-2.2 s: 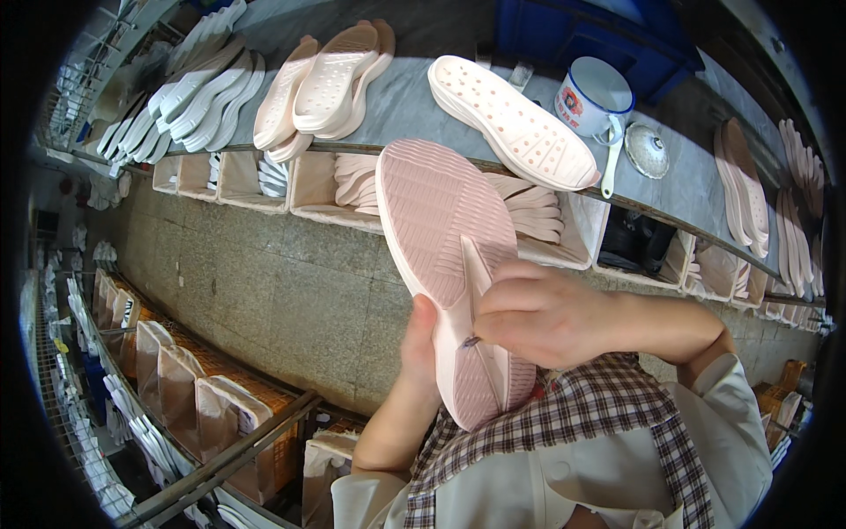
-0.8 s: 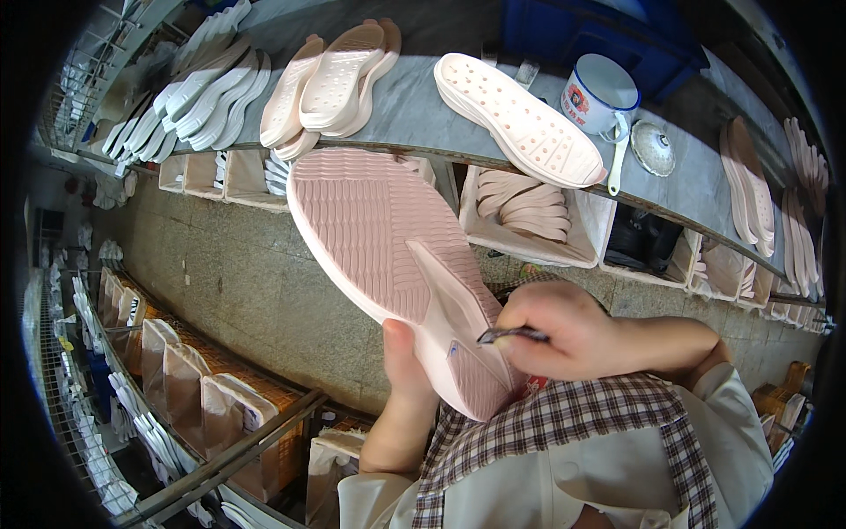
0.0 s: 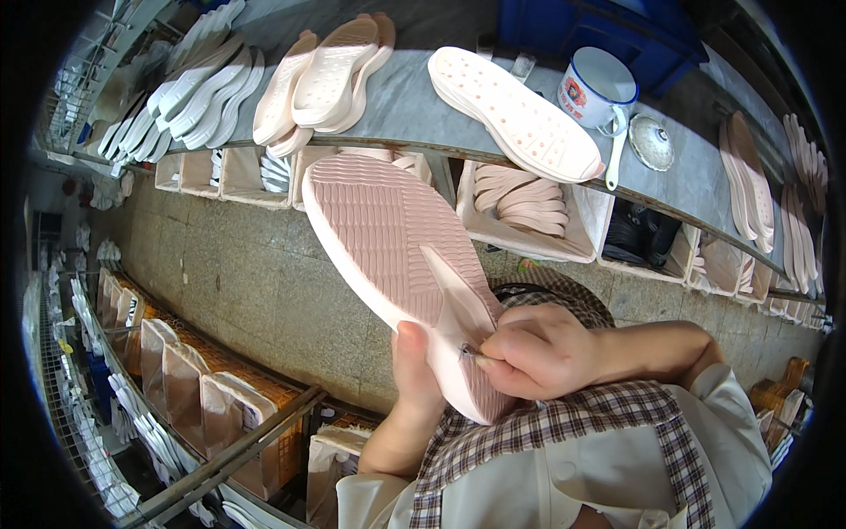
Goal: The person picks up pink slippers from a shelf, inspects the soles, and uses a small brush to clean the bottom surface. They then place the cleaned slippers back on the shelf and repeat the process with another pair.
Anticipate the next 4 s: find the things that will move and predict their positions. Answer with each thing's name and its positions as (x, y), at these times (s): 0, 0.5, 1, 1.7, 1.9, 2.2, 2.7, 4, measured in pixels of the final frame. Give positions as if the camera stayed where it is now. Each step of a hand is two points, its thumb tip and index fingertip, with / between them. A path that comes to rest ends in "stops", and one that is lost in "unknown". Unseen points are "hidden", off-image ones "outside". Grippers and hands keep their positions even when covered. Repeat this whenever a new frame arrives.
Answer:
pink slipper sole with ribbed tread: (412, 275) (420, 276) (427, 276) (429, 273) (429, 273) (428, 274) (420, 278) (431, 234)
small metal trimming tool: (472, 352) (475, 355) (481, 356) (482, 354) (483, 354) (482, 356) (578, 290) hidden
left hand: (391, 325)/(442, 271) (404, 326)/(451, 278) (408, 328)/(458, 277) (415, 323)/(462, 276) (412, 325)/(462, 274) (407, 331)/(463, 274) (374, 331)/(434, 266) (391, 250)/(424, 219)

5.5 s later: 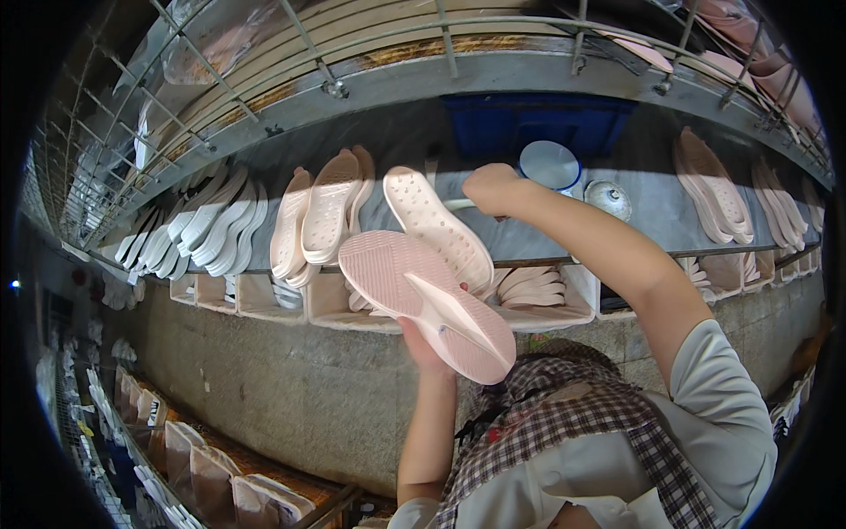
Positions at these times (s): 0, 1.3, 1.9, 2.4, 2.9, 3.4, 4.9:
pink slipper sole with ribbed tread: (427, 302) (430, 278) (417, 305) (400, 312) (361, 320) (344, 340) (457, 212)
pale green cleaning brush: (461, 204) (567, 174) (478, 350) (471, 329) (521, 246) (511, 236) (548, 209)
left hand: (391, 317)/(422, 277) (392, 282)/(424, 255) (371, 309)/(419, 274) (350, 324)/(397, 281) (313, 373)/(357, 293) (303, 394)/(343, 311) (402, 229)/(413, 219)
right hand: (487, 200)/(487, 203) (563, 196)/(557, 179) (512, 347)/(487, 348) (510, 319)/(490, 316) (542, 248)/(525, 234) (538, 232)/(518, 220) (526, 243)/(533, 223)

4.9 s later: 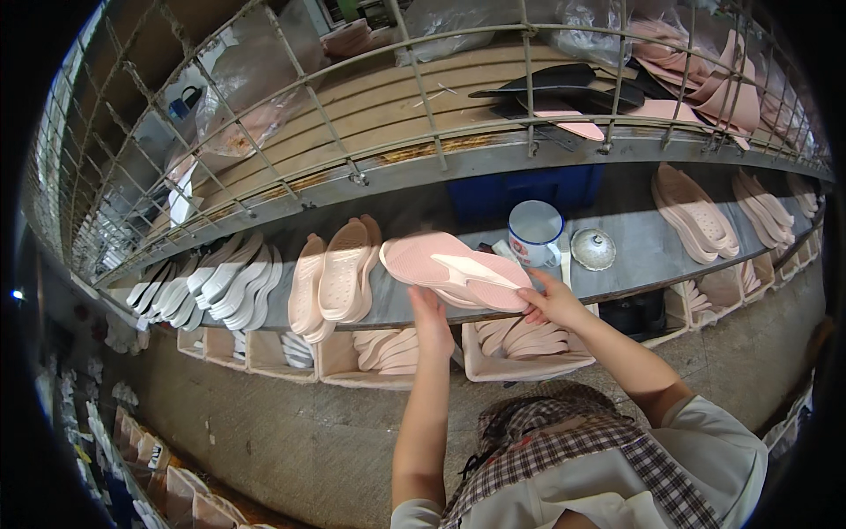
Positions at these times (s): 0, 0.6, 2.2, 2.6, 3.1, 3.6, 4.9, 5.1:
light pink slipper sole: hidden hidden (754, 140) (742, 130) (740, 128) (734, 130) (825, 302) (820, 307)
light pink slipper sole: hidden hidden (751, 148) (736, 139) (734, 138) (728, 136) (822, 315) (817, 320)
left hand: (409, 288)/(418, 280) (433, 359)/(429, 348) (766, 179)/(763, 172) (728, 150)/(723, 133) (728, 144)/(720, 136) (722, 148)/(719, 147) (808, 299)/(804, 308) (802, 307)/(799, 317)
right hand: (521, 293)/(527, 275) (570, 447)/(565, 433) (769, 372)/(770, 371) (729, 449)/(726, 452) (762, 387)/(759, 390) (751, 415)/(748, 419) (819, 311)/(810, 306) (815, 317)/(805, 313)

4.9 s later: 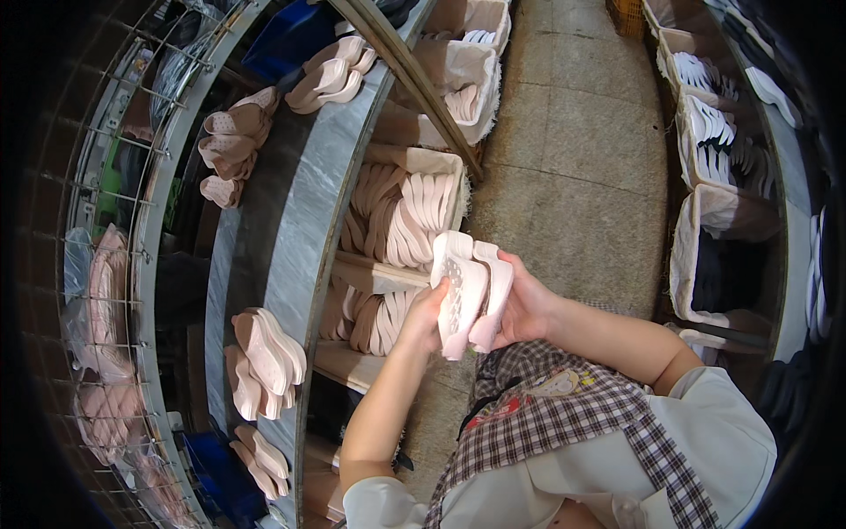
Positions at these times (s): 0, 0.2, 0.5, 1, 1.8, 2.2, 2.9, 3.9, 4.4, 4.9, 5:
light pink slipper sole: (457, 294) (466, 297) (466, 300) (464, 297) (445, 276) (423, 273) (408, 282) (373, 285) (346, 312) (389, 296) (390, 294)
light pink slipper sole: (490, 296) (496, 302) (495, 304) (493, 303) (479, 276) (465, 260) (459, 250) (412, 258) (469, 222) (423, 268) (421, 253)
left hand: (445, 276)/(463, 278) (457, 284)/(477, 286) (461, 287)/(480, 288) (459, 287)/(477, 287) (443, 263)/(448, 253) (430, 267)/(420, 234) (419, 271)/(412, 238) (399, 275)/(407, 258) (362, 302)/(382, 276) (427, 275)/(433, 251) (436, 284)/(420, 251)
right hand: (499, 249)/(460, 284) (506, 257)/(469, 292) (510, 260)/(471, 296) (504, 261)/(469, 296) (482, 248)/(454, 263) (481, 265)/(453, 235) (488, 296)/(457, 255) (470, 335)/(462, 280) (545, 219)/(491, 221) (487, 323)/(463, 263) (486, 319)/(472, 244)

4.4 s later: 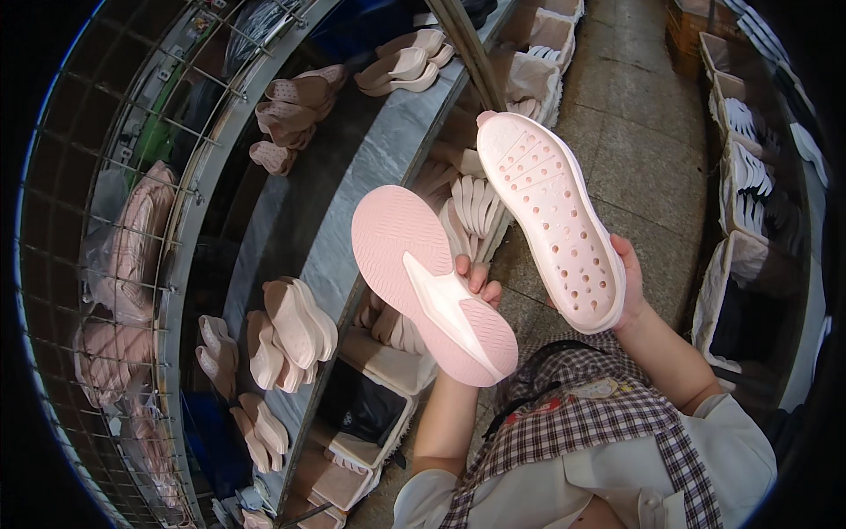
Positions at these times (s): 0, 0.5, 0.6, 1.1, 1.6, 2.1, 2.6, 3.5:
light pink slipper sole: (431, 286) (465, 279) (465, 277) (486, 280) (484, 288) (474, 298) (441, 295) (434, 294)
light pink slipper sole: (553, 221) (499, 258) (499, 243) (533, 311) (531, 320) (519, 334) (457, 258) (498, 243)
left hand: (426, 285)/(450, 262) (490, 269)/(497, 247) (498, 279)/(483, 246) (444, 268)/(465, 257) (424, 272)/(468, 266) (418, 280)/(465, 273) (448, 274)/(447, 251) (425, 288)/(460, 266)
right hand: (610, 234)/(559, 228) (546, 322)/(528, 263) (546, 319)/(538, 246) (532, 304)/(540, 228) (533, 310)/(533, 238) (533, 315)/(534, 247) (540, 297)/(530, 234) (563, 285)/(518, 247)

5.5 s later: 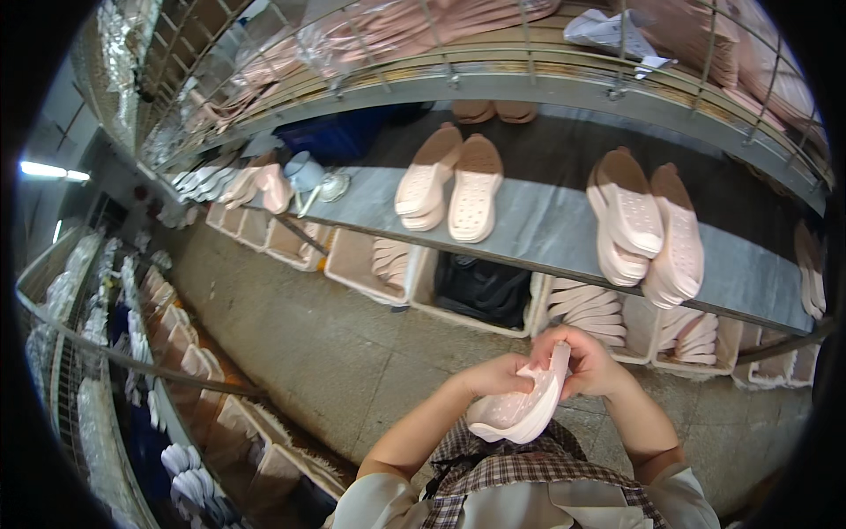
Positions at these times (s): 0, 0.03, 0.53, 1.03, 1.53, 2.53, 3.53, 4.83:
white cleaning brush: (311, 200) (311, 200) (311, 200) (316, 197) (305, 180) (269, 168) (272, 229) (286, 211)
light pink slipper sole: (524, 401) (519, 400) (378, 345) (281, 290) (276, 267) stops
left hand: (530, 386)/(544, 374) (527, 393)/(539, 381) (377, 361)/(368, 331) (281, 303)/(280, 285) (275, 277)/(276, 261) (274, 283)/(275, 265) (283, 280)/(283, 259) (276, 281)/(275, 261)
right hand: (554, 391)/(550, 339) (544, 402)/(536, 350) (394, 327)/(387, 302) (322, 203)/(325, 199) (321, 197)/(324, 188) (288, 173)/(290, 164) (300, 245)/(298, 234) (307, 220)/(311, 216)

